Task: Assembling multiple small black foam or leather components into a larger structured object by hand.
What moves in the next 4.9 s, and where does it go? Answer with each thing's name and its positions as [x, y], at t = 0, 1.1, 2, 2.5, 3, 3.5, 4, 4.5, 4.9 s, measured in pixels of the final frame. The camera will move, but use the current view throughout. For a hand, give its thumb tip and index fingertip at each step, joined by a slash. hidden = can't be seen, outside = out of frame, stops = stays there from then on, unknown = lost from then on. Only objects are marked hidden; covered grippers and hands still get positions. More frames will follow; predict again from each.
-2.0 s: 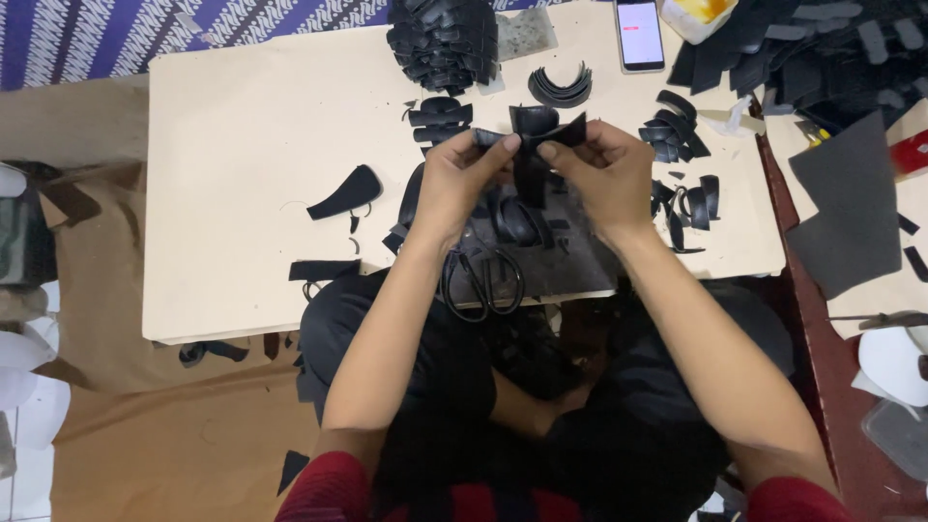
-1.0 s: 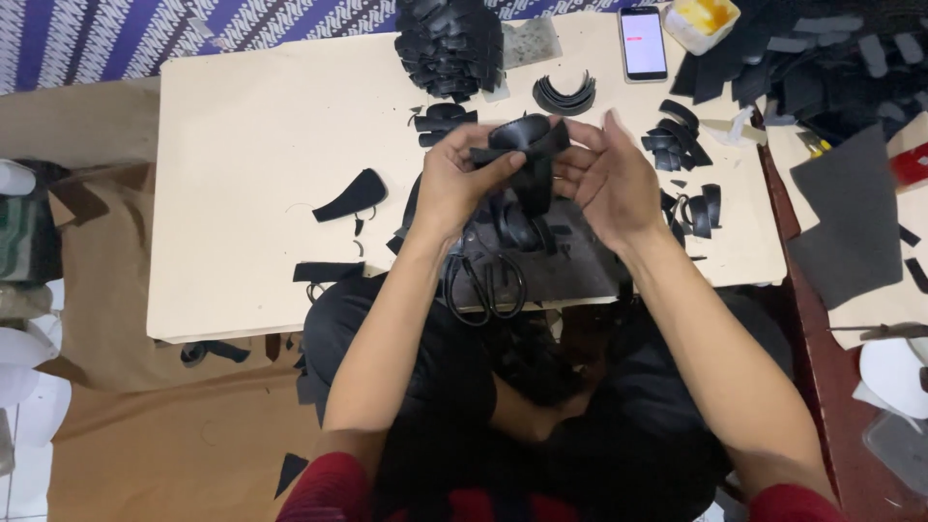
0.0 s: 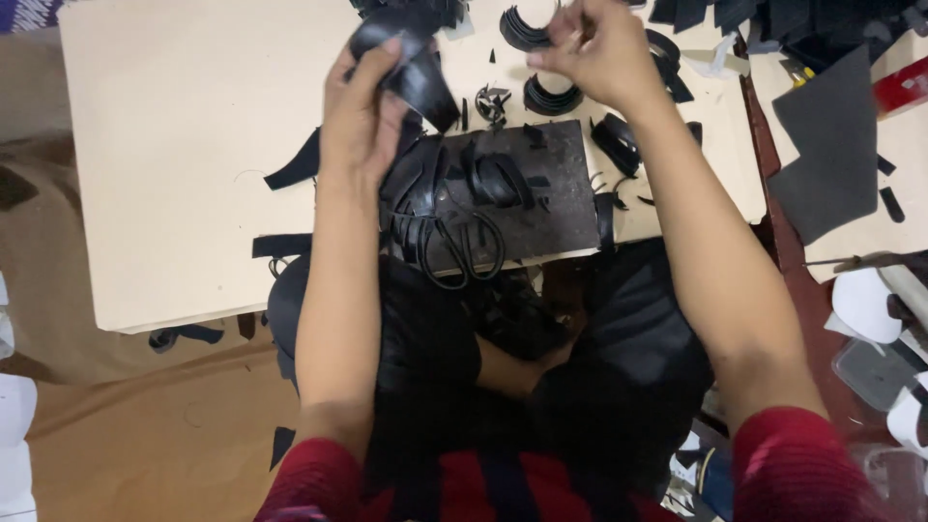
black leather sandal upper with cross strap: [409, 55] [493, 108] [493, 97] [501, 85] [488, 72] [499, 73] [498, 85] [481, 72] [492, 77]
black leather strip: [615, 142] hidden [606, 129] [619, 77] [538, 97] [545, 84] [539, 97] [541, 95] [548, 107]
left hand: [406, 53]/[398, 34] [481, 97]/[485, 106] [499, 109]/[494, 97] [497, 96]/[498, 91] [500, 93]/[497, 89] [492, 92]/[490, 90] [493, 111]/[491, 100] [489, 101]/[483, 90] [509, 109]/[498, 95]
right hand: [526, 66]/[548, 29] [511, 107]/[530, 90] [594, 154]/[612, 138] [624, 93]/[626, 90] [496, 104]/[514, 94] [503, 106]/[510, 99] [498, 117]/[507, 107] [537, 78]/[519, 106] [518, 94]/[528, 79]

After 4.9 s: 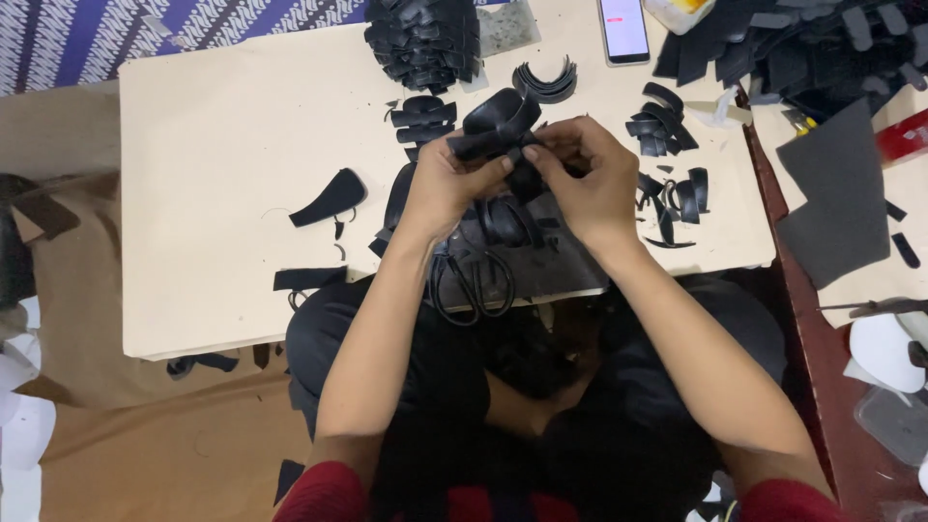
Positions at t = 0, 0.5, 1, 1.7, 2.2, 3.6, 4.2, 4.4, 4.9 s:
black leather sandal upper with cross strap: [506, 130] [500, 126] [518, 135] [517, 134] [512, 129] [517, 143] [528, 138] [527, 134] [533, 128]
left hand: [522, 159]/[512, 146] [507, 151]/[503, 144] [519, 159]/[519, 147] [512, 157]/[518, 135] [517, 155]/[511, 153] [519, 164]/[525, 169] [517, 168]/[494, 128] [520, 168]/[516, 141] [520, 164]/[515, 145]
right hand: [530, 146]/[540, 133] [524, 141]/[524, 135] [532, 155]/[542, 137] [524, 159]/[535, 146] [525, 151]/[526, 143] [527, 174]/[529, 156] [527, 173]/[540, 158] [534, 170]/[552, 149] [541, 161]/[548, 145]

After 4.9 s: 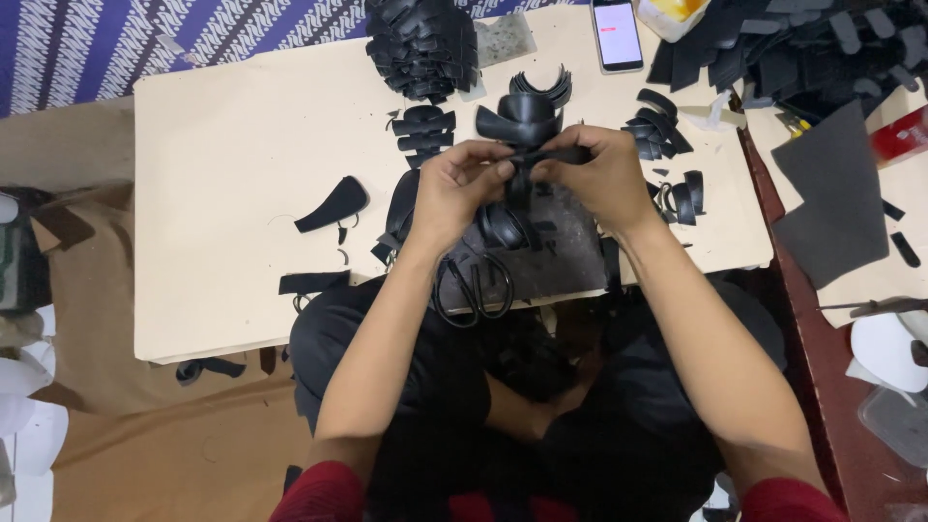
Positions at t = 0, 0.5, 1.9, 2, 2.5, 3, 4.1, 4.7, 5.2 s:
black leather sandal upper with cross strap: [525, 133] [508, 124] [507, 125] [510, 126] [502, 127] stops
black leather strip: [558, 154] [538, 145] [531, 141] [522, 145] [514, 149] [513, 150] [514, 146] [499, 149] [504, 145]
left hand: [513, 168]/[508, 150] [496, 156]/[496, 147] [506, 151]/[496, 153] [515, 157]/[506, 154] [503, 155]/[494, 162] [495, 156]/[488, 163] [505, 154]/[490, 149] [455, 123]/[465, 115] [475, 146]/[469, 140]
right hand: [533, 165]/[540, 150] [525, 151]/[529, 147] [526, 145]/[523, 140] [527, 145]/[522, 143] [512, 151]/[508, 144] [517, 151]/[514, 145] [522, 144]/[539, 146] [510, 146]/[525, 129] [508, 150]/[525, 135]

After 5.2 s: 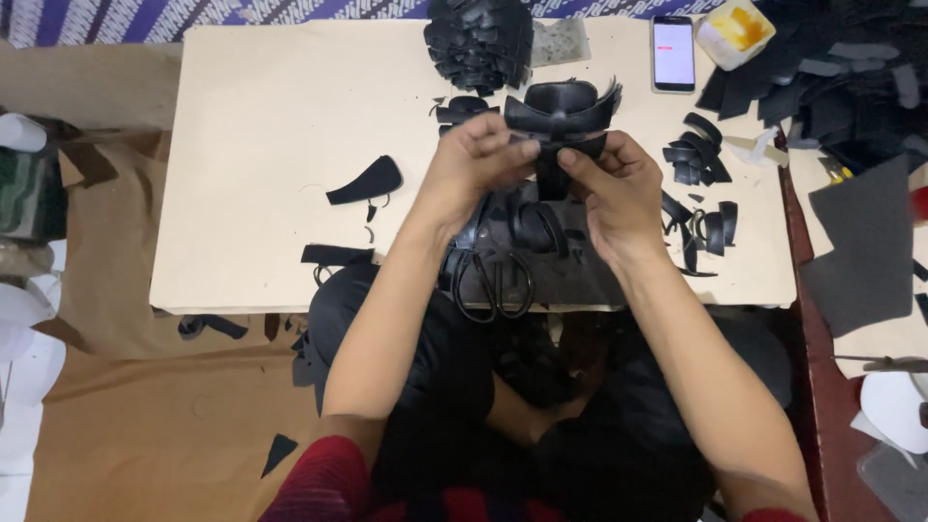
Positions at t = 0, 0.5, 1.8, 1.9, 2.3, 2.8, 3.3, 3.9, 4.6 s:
black leather sandal upper with cross strap: [558, 128] [554, 125] [558, 153] [560, 154] [584, 159] [562, 127] [552, 136] [530, 129] [541, 120]
black leather strip: [558, 146] [554, 144] [557, 164] [560, 166] [581, 175] [565, 146] [554, 153] [534, 146] [545, 138]
short black leather strip: [728, 222] [728, 222] [732, 222] [734, 223] [770, 188] [614, 170] [584, 171] [574, 170] [605, 172]
left hand: [531, 143]/[524, 137] [541, 147]/[534, 128] [561, 166]/[555, 157] [563, 169]/[558, 156] [578, 191]/[571, 172] [570, 169]/[562, 158] [555, 169]/[553, 174] [550, 165]/[546, 149] [559, 166]/[550, 150]
right hand: [560, 152]/[580, 140] [572, 139]/[582, 136] [742, 212]/[753, 221] [729, 216]/[742, 227] [749, 187]/[760, 195] [579, 180]/[596, 163] [563, 177]/[574, 180] [568, 161]/[557, 176] [575, 156]/[577, 145]

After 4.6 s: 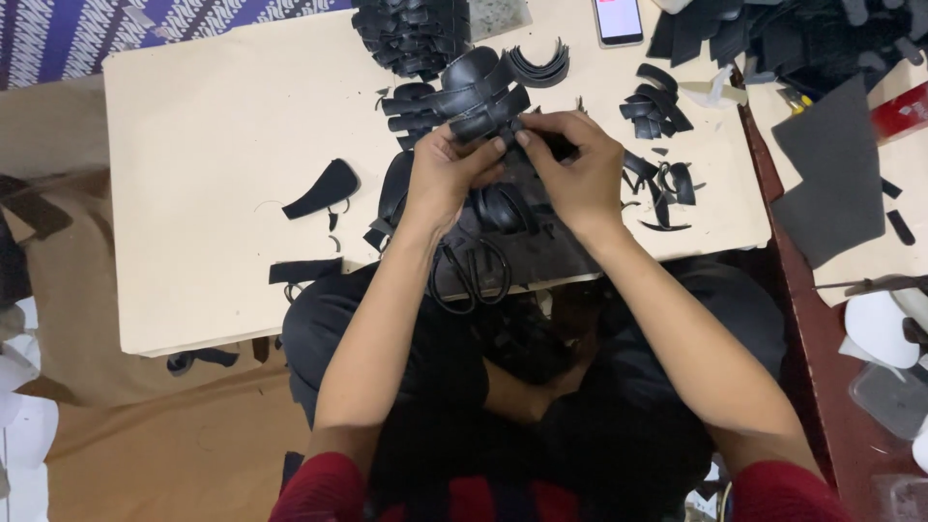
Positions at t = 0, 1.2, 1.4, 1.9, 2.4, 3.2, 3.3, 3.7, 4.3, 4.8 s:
black leather sandal upper with cross strap: [481, 99] [475, 97] [481, 97] [481, 90] [494, 91] [497, 82] [514, 72] [484, 64] [498, 66] [484, 77]
black leather strip: [489, 116] [481, 116] [477, 114] [478, 109] [494, 108] [495, 101] [507, 91] [484, 82] [499, 80] [485, 91]
short black leather strip: [551, 144] [539, 136] [524, 141] [517, 142] [529, 140] [536, 127] [539, 122] [513, 116] [513, 113] [492, 121]
left hand: [509, 143]/[498, 128] [484, 138]/[484, 134] [484, 136]/[483, 148] [479, 134]/[480, 123] [488, 132]/[487, 121] [489, 131]/[488, 113] [493, 128]/[500, 116] [474, 123]/[479, 116] [473, 120]/[477, 111] [481, 125]/[474, 118]
right hand: [522, 130]/[522, 118] [507, 120]/[504, 136] [489, 139]/[498, 132] [486, 130]/[491, 129] [507, 138]/[505, 127] [511, 120]/[533, 119] [513, 116]/[536, 114] [534, 118]/[515, 103] [523, 119]/[518, 116] [517, 118]/[517, 117]

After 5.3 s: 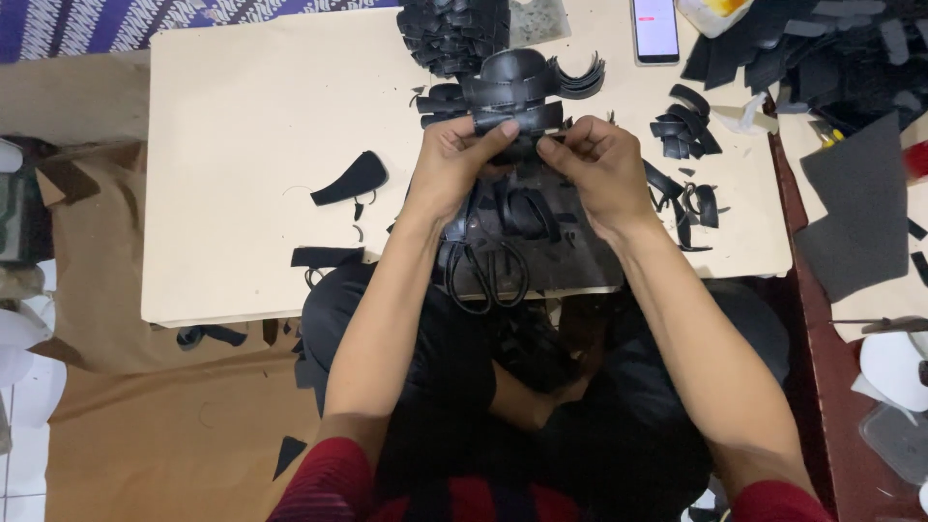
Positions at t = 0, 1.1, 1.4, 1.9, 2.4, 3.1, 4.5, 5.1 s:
black leather sandal upper with cross strap: [513, 104] [532, 142] [476, 85] [453, 103] stops
black leather strip: [518, 120] [533, 152] [478, 96] [452, 113] [452, 113] [452, 113] hidden hidden
short black leather strip: [525, 144] [534, 169] [482, 117] [455, 132] [455, 132] hidden hidden hidden
tapered black leather piece: [352, 177] [352, 177] [352, 177] [358, 168] [370, 132] [540, 142] [521, 108] [521, 128]
left hand: [526, 123]/[522, 119] [535, 148]/[499, 136] [397, 87]/[360, 74] [372, 150]/[359, 128] [369, 128]/[370, 119] [529, 152]/[524, 124] [508, 121]/[488, 142] [522, 136]/[527, 136]
right hand: [541, 142]/[557, 147] [535, 155]/[546, 150] [488, 104]/[487, 107] [530, 148]/[531, 140] [572, 159]/[572, 145] [550, 165]/[563, 158] [538, 139]/[541, 113] [529, 134]/[533, 129]

